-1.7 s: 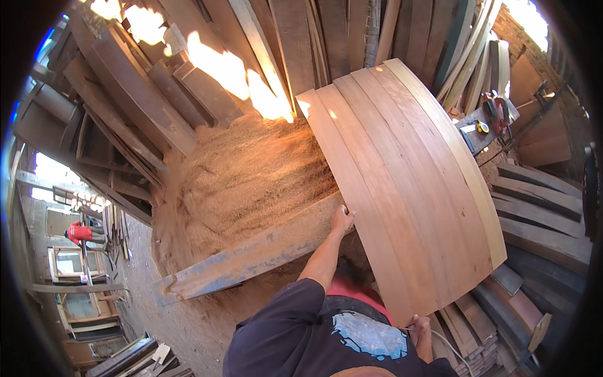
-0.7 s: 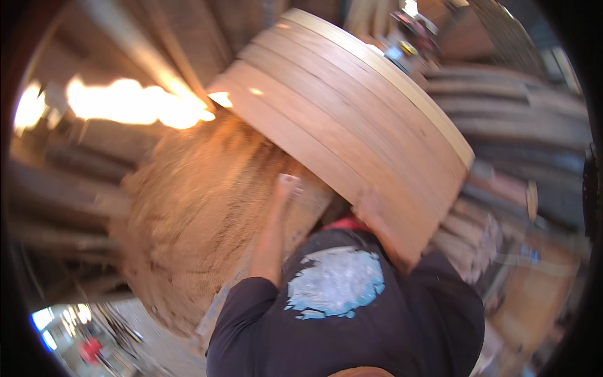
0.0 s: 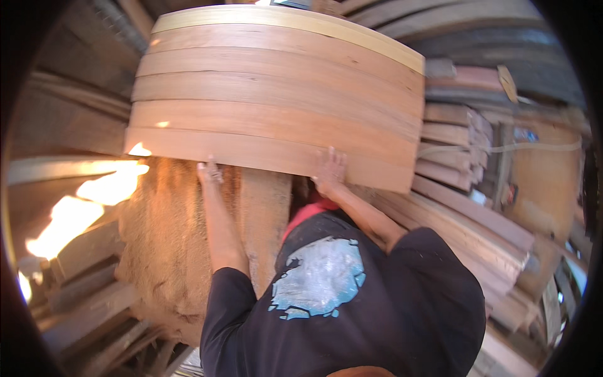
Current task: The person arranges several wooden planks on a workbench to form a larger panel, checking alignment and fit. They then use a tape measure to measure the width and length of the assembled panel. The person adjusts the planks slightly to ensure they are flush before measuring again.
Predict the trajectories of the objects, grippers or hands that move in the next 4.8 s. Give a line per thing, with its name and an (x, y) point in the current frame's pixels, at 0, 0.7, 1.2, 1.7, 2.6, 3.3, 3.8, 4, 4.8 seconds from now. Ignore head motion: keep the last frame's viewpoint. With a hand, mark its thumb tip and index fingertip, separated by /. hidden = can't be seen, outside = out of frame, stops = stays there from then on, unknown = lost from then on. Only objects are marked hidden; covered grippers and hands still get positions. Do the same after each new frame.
reddish wooden plank: (266, 155) (251, 149) (247, 153) (257, 197) stops
left hand: (209, 158)/(203, 158) (219, 156)/(202, 165) (219, 139)/(194, 137) (188, 112)/(166, 110) (260, 100)/(239, 89) (252, 108)/(232, 95) (260, 104)/(239, 91) (259, 105)/(238, 94) (252, 104)/(233, 92)
right hand: (313, 178)/(317, 151) (320, 177)/(325, 149) (309, 134)/(316, 112) (313, 115)/(321, 100) (296, 108)/(305, 94) (405, 93)/(401, 94) (411, 97)/(407, 100) stops

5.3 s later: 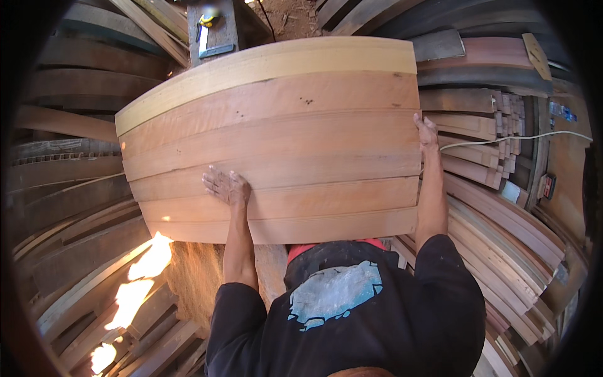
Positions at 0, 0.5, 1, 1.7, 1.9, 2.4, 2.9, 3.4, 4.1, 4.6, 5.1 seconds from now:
yellow tape measure: (209, 18) (209, 18) (209, 18) (209, 18) (209, 18) (209, 18) (209, 18) (209, 18) (220, 16) (190, 79) (219, 104)
reddish wooden plank: (281, 231) (281, 231) (271, 229) (265, 229) (260, 227) (283, 218) stops
left hand: (231, 172)/(208, 167) (230, 171)/(207, 169) (246, 232)/(254, 236) (256, 229)/(253, 231) (255, 227)/(252, 232) (245, 181)/(216, 185) (241, 140)/(213, 139) (242, 142)/(214, 143) unknown
right hand: (413, 114)/(410, 112) (421, 129)/(424, 127) (304, 62)/(308, 33) (279, 71)/(275, 39) (274, 86)/(266, 64) (274, 148)/(264, 125) (284, 126)/(284, 103) (254, 98)/(253, 73) (220, 21)/(213, 9) (197, 84)/(192, 68) (221, 109)/(218, 108)

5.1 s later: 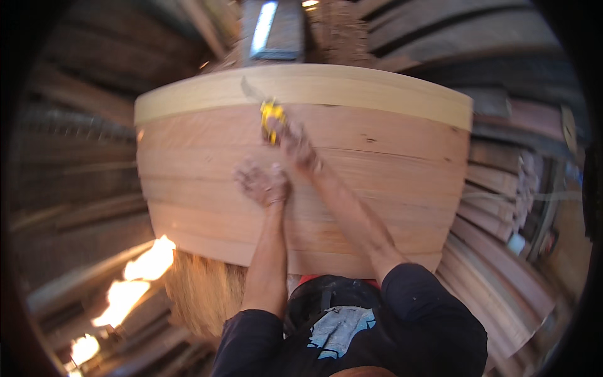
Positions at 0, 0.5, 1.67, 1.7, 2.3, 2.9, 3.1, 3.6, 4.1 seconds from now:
yellow tape measure: (273, 121) (364, 251) (348, 306) (350, 309) (400, 282) stops
left hand: (273, 165)/(243, 159) (260, 152)/(235, 144) (344, 278)/(345, 276) (344, 268)/(345, 266) (336, 264)/(342, 238) (333, 258)/(342, 239) stops
right hand: (273, 126)/(267, 123) (370, 244)/(357, 226) (339, 311)/(361, 294) (342, 314)/(362, 298) (394, 272)/(403, 265) (397, 273)/(410, 266) stops

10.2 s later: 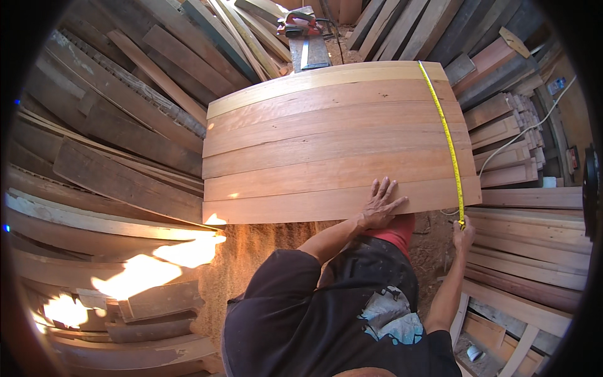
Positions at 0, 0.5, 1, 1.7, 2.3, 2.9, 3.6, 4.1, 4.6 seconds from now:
yellow tape measure: (462, 224) (461, 224) (459, 225) (458, 225) (458, 225) (453, 217) (426, 155) (417, 152) (403, 88)
right hand: (456, 222)/(464, 216) (454, 222)/(462, 217) (454, 223)/(463, 217) (453, 223)/(462, 217) (452, 224)/(462, 217) (448, 215)/(451, 209) (424, 158)/(422, 151) (419, 158)/(415, 156) (420, 103)/(411, 95)

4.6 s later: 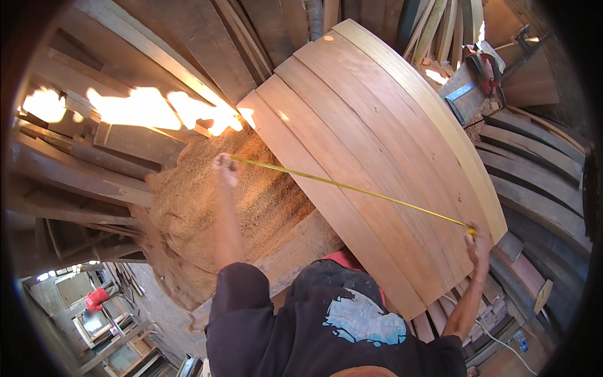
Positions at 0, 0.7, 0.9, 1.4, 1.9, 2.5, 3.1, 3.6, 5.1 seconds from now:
yellow tape measure: (472, 232) (419, 260) (405, 262) (426, 319) (454, 298) (450, 266) (458, 252) (460, 221) (472, 182)
left hand: (230, 154)/(228, 155) (275, 155)/(276, 151) (336, 167)/(336, 162) (381, 224)/(381, 200) (390, 247)/(383, 228) (399, 255)/(392, 236) (403, 256)/(396, 237) (398, 252)/(385, 239) (394, 244)/(378, 237)
right hand: (466, 237)/(470, 225) (413, 262)/(412, 251) (402, 267)/(401, 258) (432, 315)/(432, 309) (456, 296)/(456, 292) (447, 267)/(453, 259) (455, 253)/(461, 244) (458, 223)/(462, 213) (471, 188)/(470, 177)

